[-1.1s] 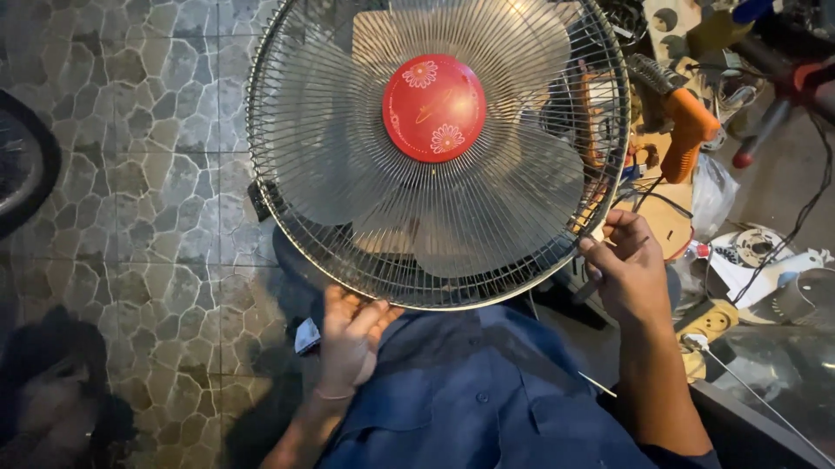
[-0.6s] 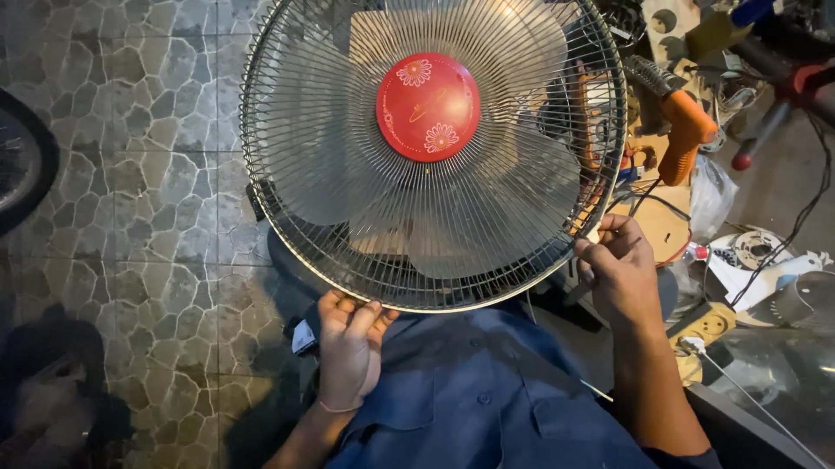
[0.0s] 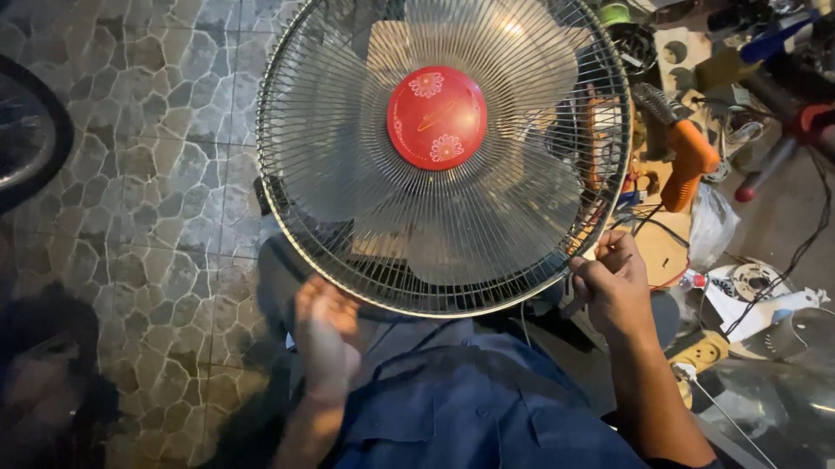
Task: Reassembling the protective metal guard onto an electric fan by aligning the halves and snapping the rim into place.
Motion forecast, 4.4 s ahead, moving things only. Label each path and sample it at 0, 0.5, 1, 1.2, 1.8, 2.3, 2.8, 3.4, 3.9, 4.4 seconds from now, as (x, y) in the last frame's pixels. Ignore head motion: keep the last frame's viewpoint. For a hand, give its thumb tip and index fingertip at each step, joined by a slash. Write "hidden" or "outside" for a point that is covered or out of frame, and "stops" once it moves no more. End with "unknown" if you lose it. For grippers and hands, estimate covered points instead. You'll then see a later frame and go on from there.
electric fan with wire guard and red cap: (438, 124) (438, 114) (446, 105) (442, 107) stops
cream plastic rim ring: (444, 130) (449, 125) (451, 121) (449, 118) (446, 116) (451, 109) (454, 107) (450, 120) (437, 120) (447, 116)
left hand: (330, 294)/(323, 274) (249, 170)/(265, 164) (266, 77)/(273, 78) (260, 75)/(268, 79) (258, 72)/(268, 70) (255, 77)/(265, 78) (257, 81)/(261, 81) (248, 111)/(255, 101) (237, 117)/(245, 109) (247, 121)/(251, 115)
right hand: (581, 265)/(600, 246) (627, 228)/(633, 204) (642, 63)/(628, 83) (635, 64)/(623, 81) (636, 74)/(632, 66) (647, 78)/(639, 75) (649, 67)/(641, 66) (647, 81)/(643, 74) (595, 225)/(601, 213) (586, 241)/(597, 229)

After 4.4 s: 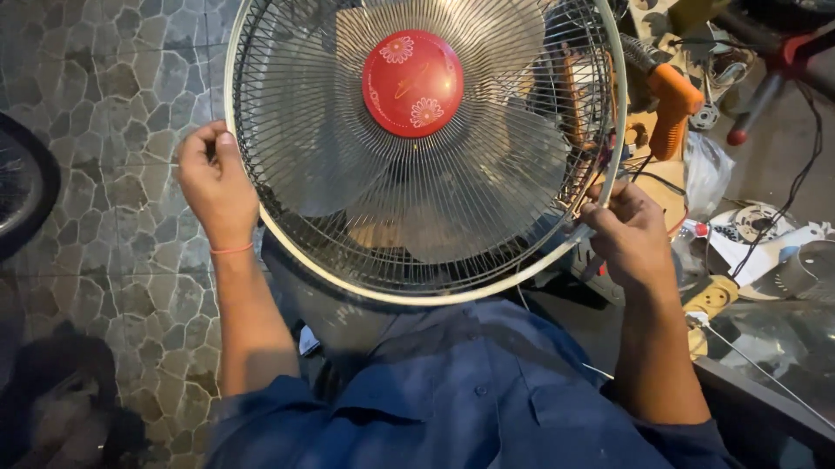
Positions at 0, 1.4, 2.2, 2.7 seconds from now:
left hand: (226, 137)/(228, 130) (219, 97)/(228, 98) (221, 91)/(230, 95) (229, 92)/(236, 95)
right hand: (585, 209)/(594, 196) (601, 187)/(601, 176) (625, 136)/(623, 113) (622, 71)/(613, 75)

